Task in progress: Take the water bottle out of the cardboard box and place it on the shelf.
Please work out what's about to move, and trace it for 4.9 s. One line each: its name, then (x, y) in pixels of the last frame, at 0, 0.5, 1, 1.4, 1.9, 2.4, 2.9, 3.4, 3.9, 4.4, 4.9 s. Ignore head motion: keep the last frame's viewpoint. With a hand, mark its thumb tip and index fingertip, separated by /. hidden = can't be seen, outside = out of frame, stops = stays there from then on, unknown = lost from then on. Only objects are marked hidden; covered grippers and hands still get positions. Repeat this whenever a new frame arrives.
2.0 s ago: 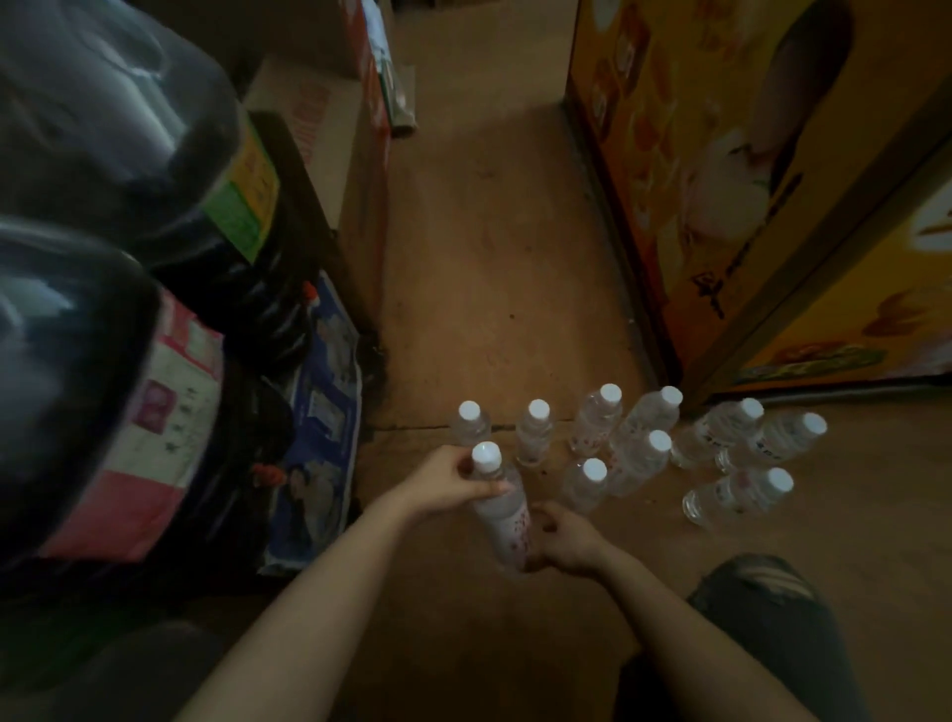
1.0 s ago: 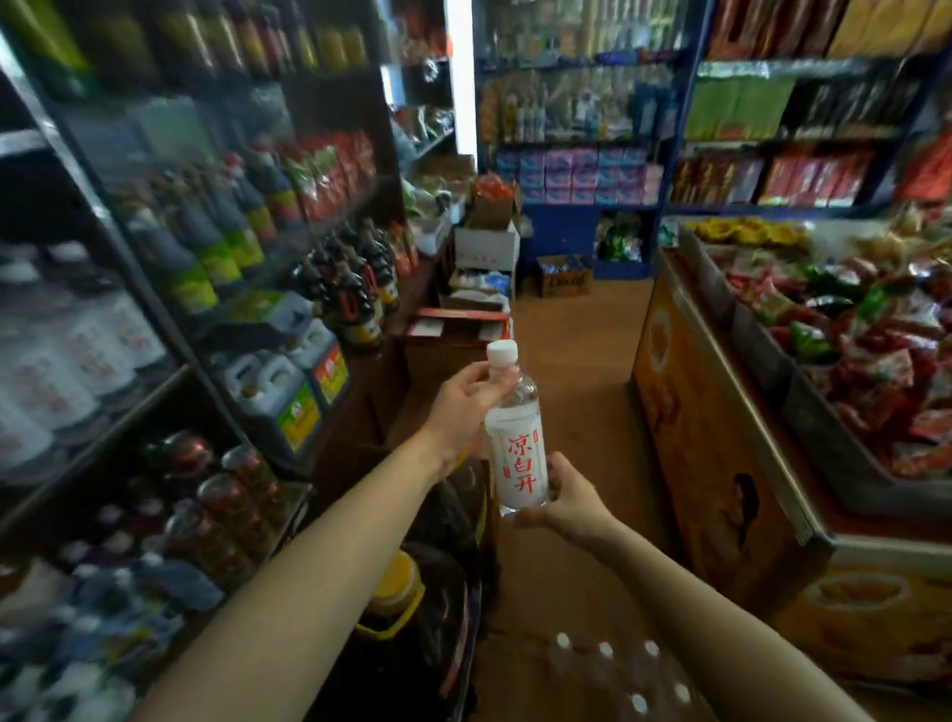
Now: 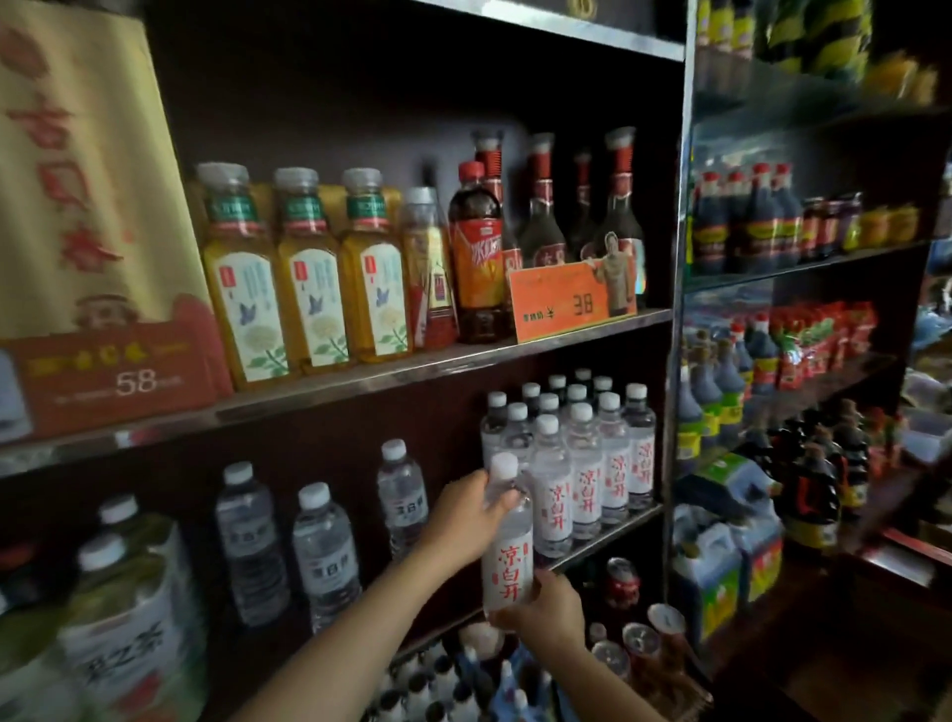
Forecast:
clear water bottle with red-lettered white label: (507, 545) (490, 516) (480, 480) (473, 470) (470, 467) (464, 442) stops
left hand: (517, 490)/(505, 483) (490, 459)/(479, 463) (480, 431)/(468, 432) (477, 425)/(468, 425) (492, 425)/(469, 428) (616, 517)/(596, 501) outside outside outside outside outside
right hand: (484, 625)/(508, 593) (478, 556)/(500, 543) (479, 518)/(484, 509) (480, 502)/(482, 501) (496, 534)/(508, 532) (681, 575)/(691, 557) outside outside outside outside outside

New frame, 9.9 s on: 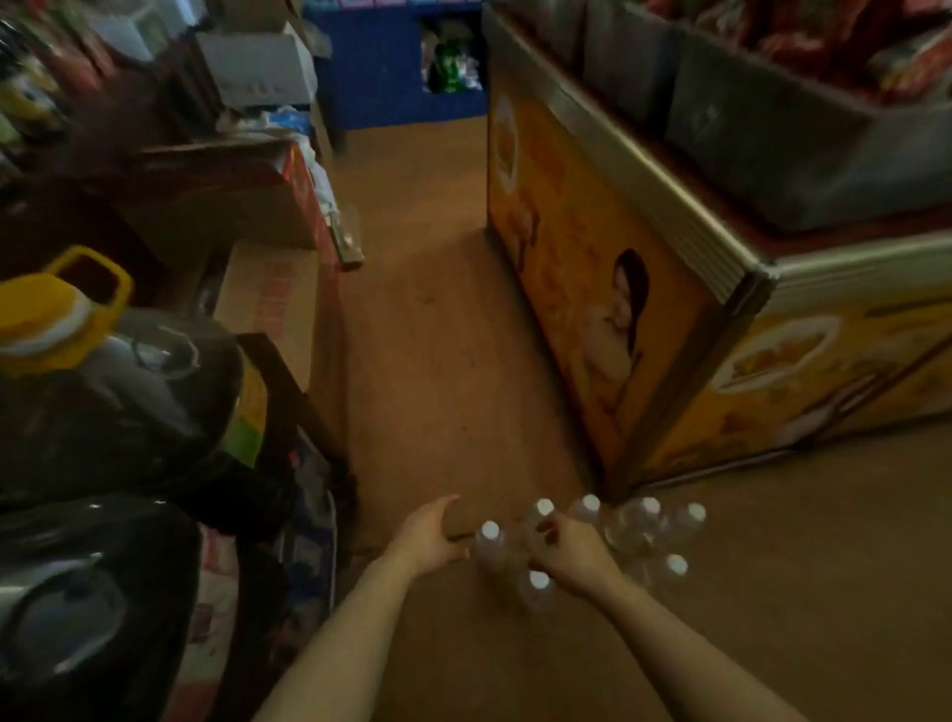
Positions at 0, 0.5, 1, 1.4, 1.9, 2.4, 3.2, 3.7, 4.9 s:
clear water bottle with red-lettered white label: (491, 548) (492, 551) (480, 545) (456, 423) hidden hidden hidden hidden hidden
left hand: (473, 552)/(453, 491) (493, 557)/(491, 513) (495, 535)/(490, 522) (472, 394)/(460, 374) unknown
right hand: (528, 550)/(534, 530) (497, 595)/(502, 581) (506, 557)/(513, 542) (488, 497)/(512, 445) (90, 134)/(110, 2) unknown

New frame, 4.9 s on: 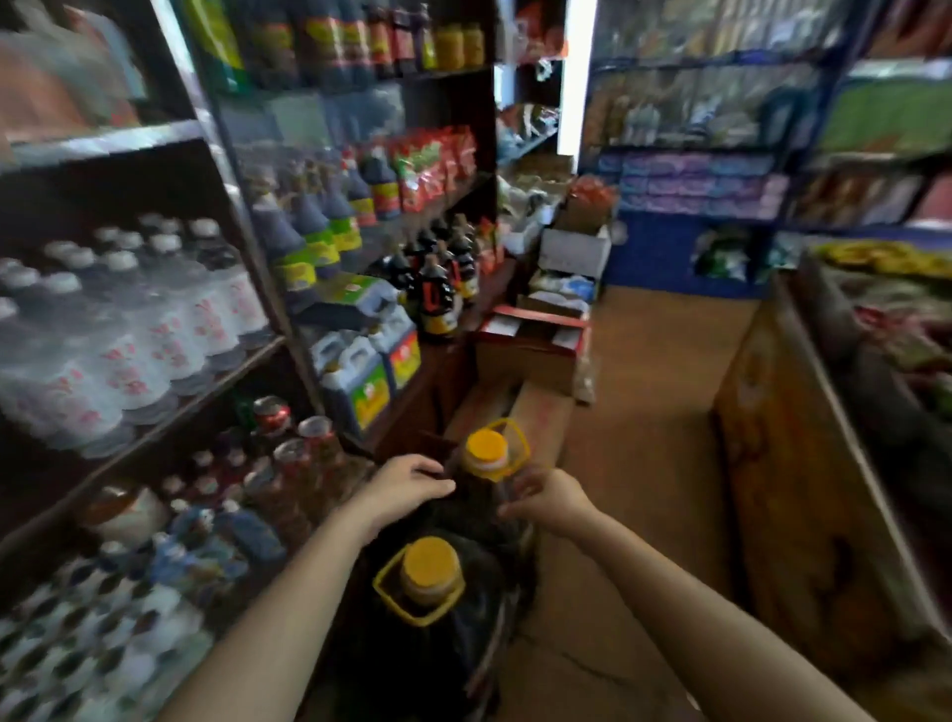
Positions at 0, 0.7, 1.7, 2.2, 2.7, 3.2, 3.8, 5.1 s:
clear water bottle with red-lettered white label: outside outside outside (672, 685) (632, 532) (351, 437) outside outside
left hand: (454, 485)/(447, 475) outside/(684, 692) outside (689, 660)/(683, 637) (640, 480)/(634, 473) (363, 404)/(345, 371) (17, 416)/outside outside
right hand: (497, 510)/(513, 499) outside outside outside/(673, 691) (625, 606)/(635, 563) (355, 517)/(387, 465) (25, 528)/(76, 467) (5, 436)/(4, 417)

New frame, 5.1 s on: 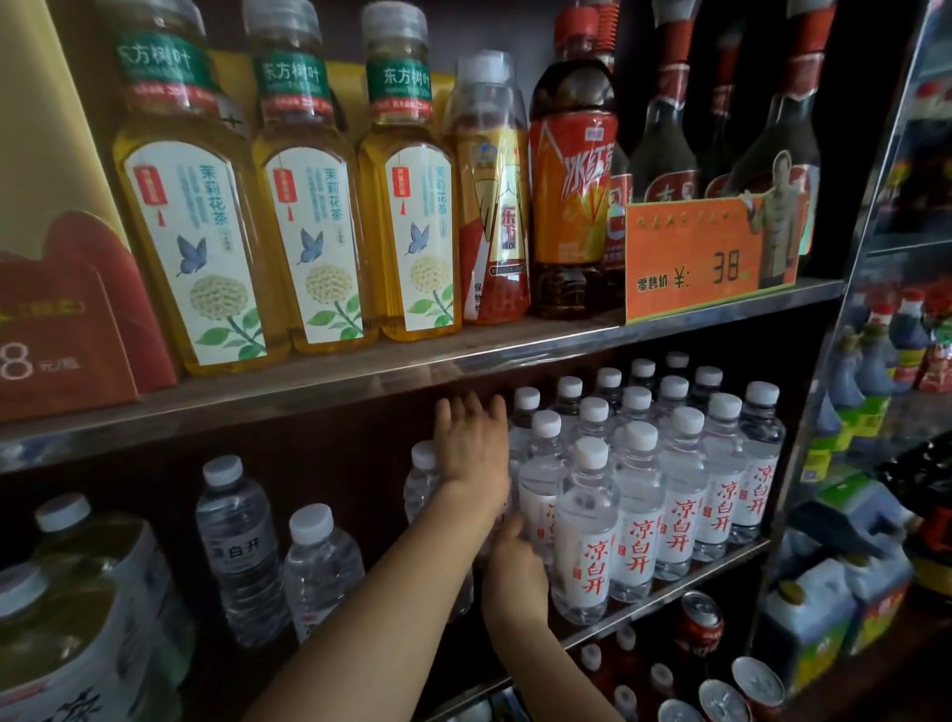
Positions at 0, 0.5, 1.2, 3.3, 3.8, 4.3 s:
clear water bottle with red-lettered white label: (492, 503) (492, 491) (476, 440) stops
left hand: (483, 428)/(491, 393) (490, 428)/(493, 421) (773, 665)/(743, 576) unknown
right hand: (506, 546)/(510, 523) (503, 548)/(504, 527) outside outside unknown

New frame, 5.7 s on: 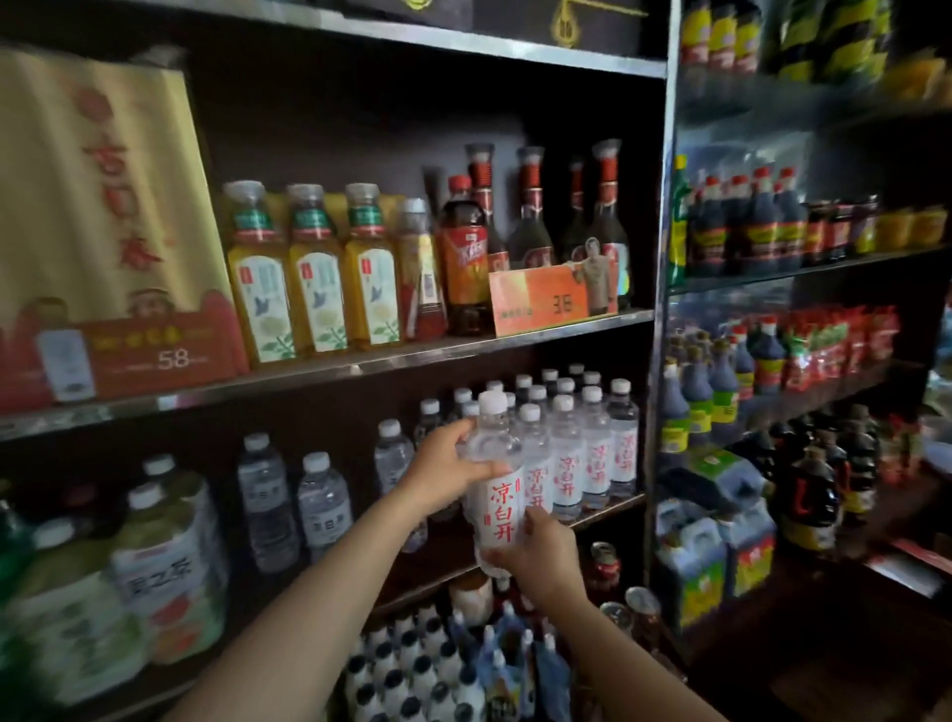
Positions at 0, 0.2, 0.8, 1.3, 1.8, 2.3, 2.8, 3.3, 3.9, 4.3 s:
clear water bottle with red-lettered white label: (495, 485) (447, 488) (440, 466) (436, 461) (446, 478) hidden hidden hidden hidden hidden
left hand: (520, 468)/(488, 424) (465, 483)/(451, 452) (448, 461)/(423, 420) (450, 456)/(429, 413) (591, 522)/(571, 482) outside unknown
right hand: (485, 554)/(511, 535) (446, 552)/(472, 524) (454, 523)/(457, 514) (452, 515)/(460, 516) (606, 581)/(632, 595) outside unknown

